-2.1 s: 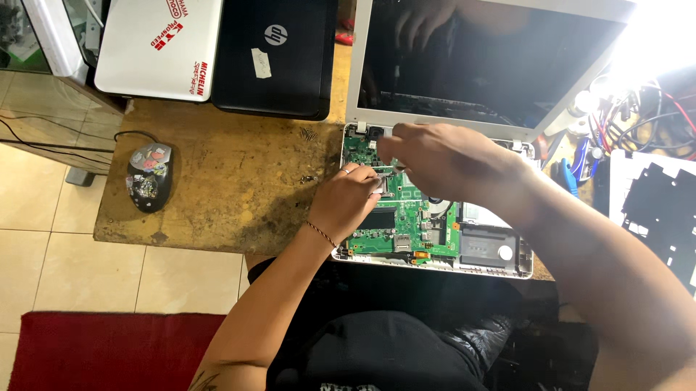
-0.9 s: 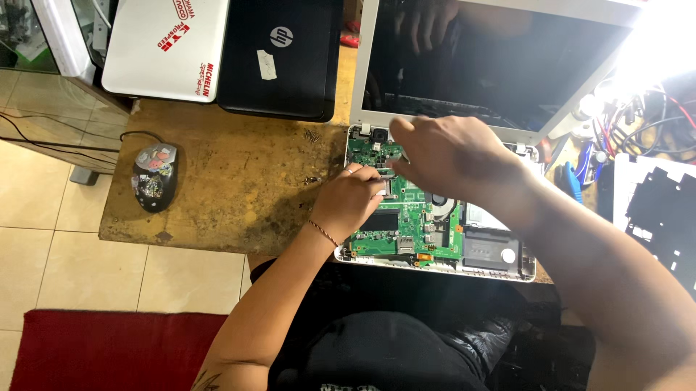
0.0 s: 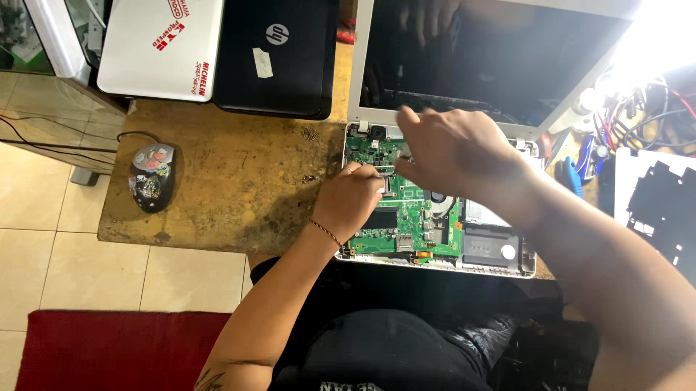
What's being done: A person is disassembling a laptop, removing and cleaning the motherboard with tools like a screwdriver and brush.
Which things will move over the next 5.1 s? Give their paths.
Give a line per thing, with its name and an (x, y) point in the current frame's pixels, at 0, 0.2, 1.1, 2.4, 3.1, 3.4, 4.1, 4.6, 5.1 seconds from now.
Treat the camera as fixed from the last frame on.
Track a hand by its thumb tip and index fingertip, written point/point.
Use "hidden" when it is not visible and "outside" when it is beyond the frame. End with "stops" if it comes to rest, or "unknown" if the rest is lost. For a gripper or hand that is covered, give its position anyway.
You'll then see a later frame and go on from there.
black and silver screwdriver: (402, 163) (401, 165) (402, 165) (402, 163) (447, 161) (518, 211) (520, 225) (519, 231) (448, 248)
left hand: (376, 194)/(378, 190) (376, 194)/(377, 190) (376, 195)/(379, 189) (375, 195)/(379, 188) (371, 193)/(376, 188) (300, 200)/(303, 192) (301, 204)/(298, 204) (327, 203)/(327, 202) (385, 241)/(382, 236)
right hand: (403, 156)/(423, 137) (404, 149)/(430, 139) (409, 149)/(433, 138) (408, 157)/(417, 144) (446, 170)/(467, 163) (532, 215)/(547, 212) (534, 230)/(538, 236) (528, 239)/(537, 239) (450, 249)/(469, 249)

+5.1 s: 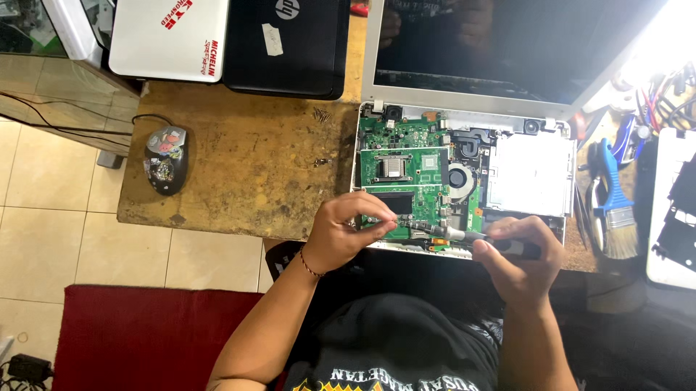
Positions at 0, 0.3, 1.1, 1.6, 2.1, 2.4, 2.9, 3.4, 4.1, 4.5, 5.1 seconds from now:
black and silver screwdriver: (465, 236) (469, 237) (474, 244) (473, 242) (447, 178) (408, 171) (387, 171) (377, 170) (371, 158) hidden hidden
left hand: (398, 227)/(395, 222) (400, 230)/(394, 224) (405, 238)/(399, 230) (401, 237)/(396, 222) (365, 200)/(372, 188) (362, 203)/(368, 185) (365, 205)/(370, 185) (390, 187)/(364, 128) (398, 191)/(366, 103) (384, 173)/(367, 115) (388, 173)/(369, 112)
right hand: (467, 236)/(488, 237) (472, 238)/(488, 242) (476, 247)/(498, 249) (473, 241)/(496, 244) (436, 187)/(448, 174) (409, 178)/(414, 164) (389, 179)/(397, 163) (381, 179)/(385, 151) (378, 163)/(397, 145) (376, 167)/(390, 138) (377, 168)/(391, 142)

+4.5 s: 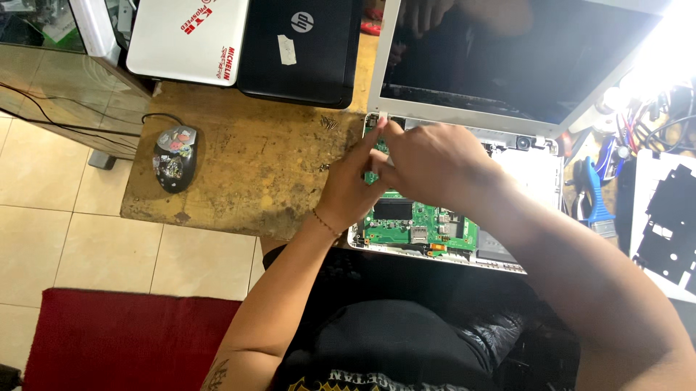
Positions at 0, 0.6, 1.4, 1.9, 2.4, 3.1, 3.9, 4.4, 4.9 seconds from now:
black and silver screwdriver: hidden hidden hidden (439, 170) (460, 198) (478, 206) (470, 234) stops
left hand: (389, 176)/(377, 120) (394, 176)/(380, 117) (327, 176)/(320, 120) (324, 154)/(307, 142) (304, 188)/(310, 177) (340, 185)/(339, 190) (403, 218)/(386, 208) (405, 224)/(393, 212) (407, 226)/(397, 213)
right hand: (385, 168)/(398, 143) (386, 169)/(399, 146) (392, 177)/(396, 159) (438, 179)/(454, 170) (470, 198)/(477, 207) (483, 205)/(493, 209) (472, 235)/(493, 240) stops

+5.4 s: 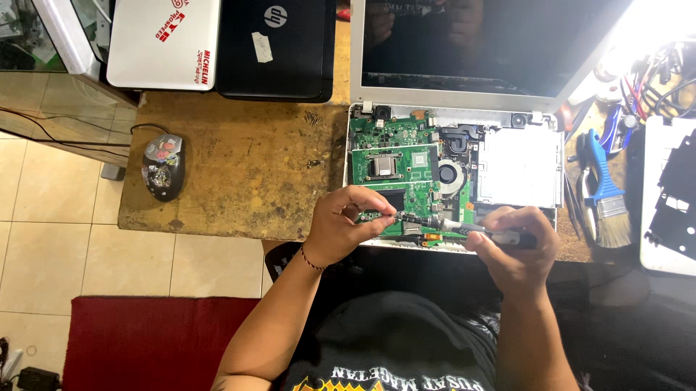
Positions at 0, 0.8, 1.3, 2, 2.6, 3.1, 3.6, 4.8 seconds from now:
black and silver screwdriver: (463, 228) (464, 231) (462, 231) (449, 168) (441, 164) (436, 165) (420, 163) (413, 161)
left hand: (394, 222)/(385, 208) (391, 228)/(392, 205) (387, 226)/(387, 204) (367, 188)/(382, 174) (366, 189)/(382, 174) (367, 187)/(381, 174) (371, 186)/(382, 174) (352, 180)/(345, 179)
right hand: (460, 227)/(484, 233) (466, 232)/(491, 235) (464, 232)/(488, 234) (448, 177)/(456, 161) (436, 173)/(449, 158) (431, 174)/(442, 161) (418, 171)/(435, 152) (414, 171)/(433, 142)

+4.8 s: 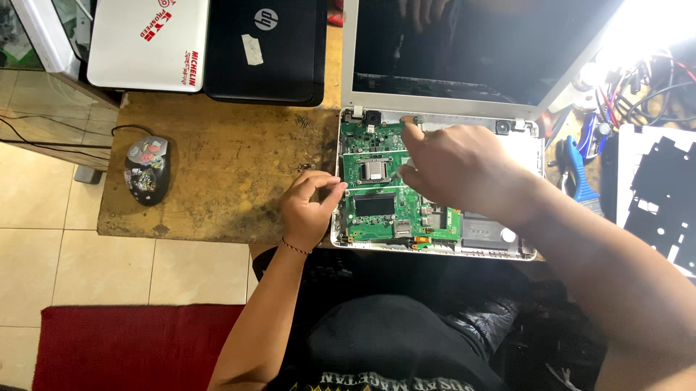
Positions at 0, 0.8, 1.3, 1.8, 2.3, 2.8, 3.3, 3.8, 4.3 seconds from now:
black and silver screwdriver: (406, 166) (403, 166) (404, 168) (406, 166) (408, 167) (456, 175) (464, 224) (460, 226) (453, 191)
left hand: (344, 184)/(337, 183) (347, 185)/(343, 183) (346, 185)/(342, 184) (348, 185)/(344, 184) (346, 186)/(340, 183) (359, 201)/(351, 190) (382, 218)/(370, 199) (383, 222)/(370, 211) (359, 186)/(357, 183)
right hand: (407, 176)/(424, 148) (406, 169)/(430, 153) (409, 169)/(425, 148) (412, 172)/(430, 158) (410, 172)/(421, 155) (460, 178)/(473, 167) (462, 224)/(484, 220) (456, 224)/(475, 222) (456, 191)/(475, 186)

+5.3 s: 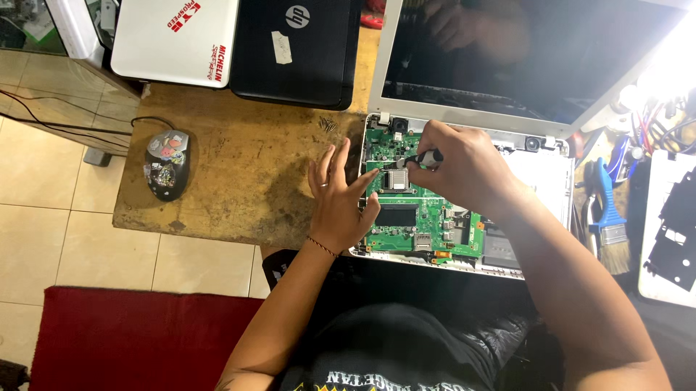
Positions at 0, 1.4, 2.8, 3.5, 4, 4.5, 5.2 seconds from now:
black and silver screwdriver: (416, 160) (387, 165) hidden hidden hidden hidden (434, 183)
left hand: (374, 197)/(376, 174) (376, 198)/(374, 177) (376, 198)/(373, 177) (374, 198)/(375, 175) (378, 199)/(378, 175) (378, 199)/(375, 175) (341, 195)/(341, 180)
right hand: (414, 169)/(422, 152) (391, 161)/(401, 149) (392, 160)/(400, 144) (390, 152)/(408, 141) (389, 150)/(404, 134) (395, 159)/(394, 135) (427, 186)/(432, 179)

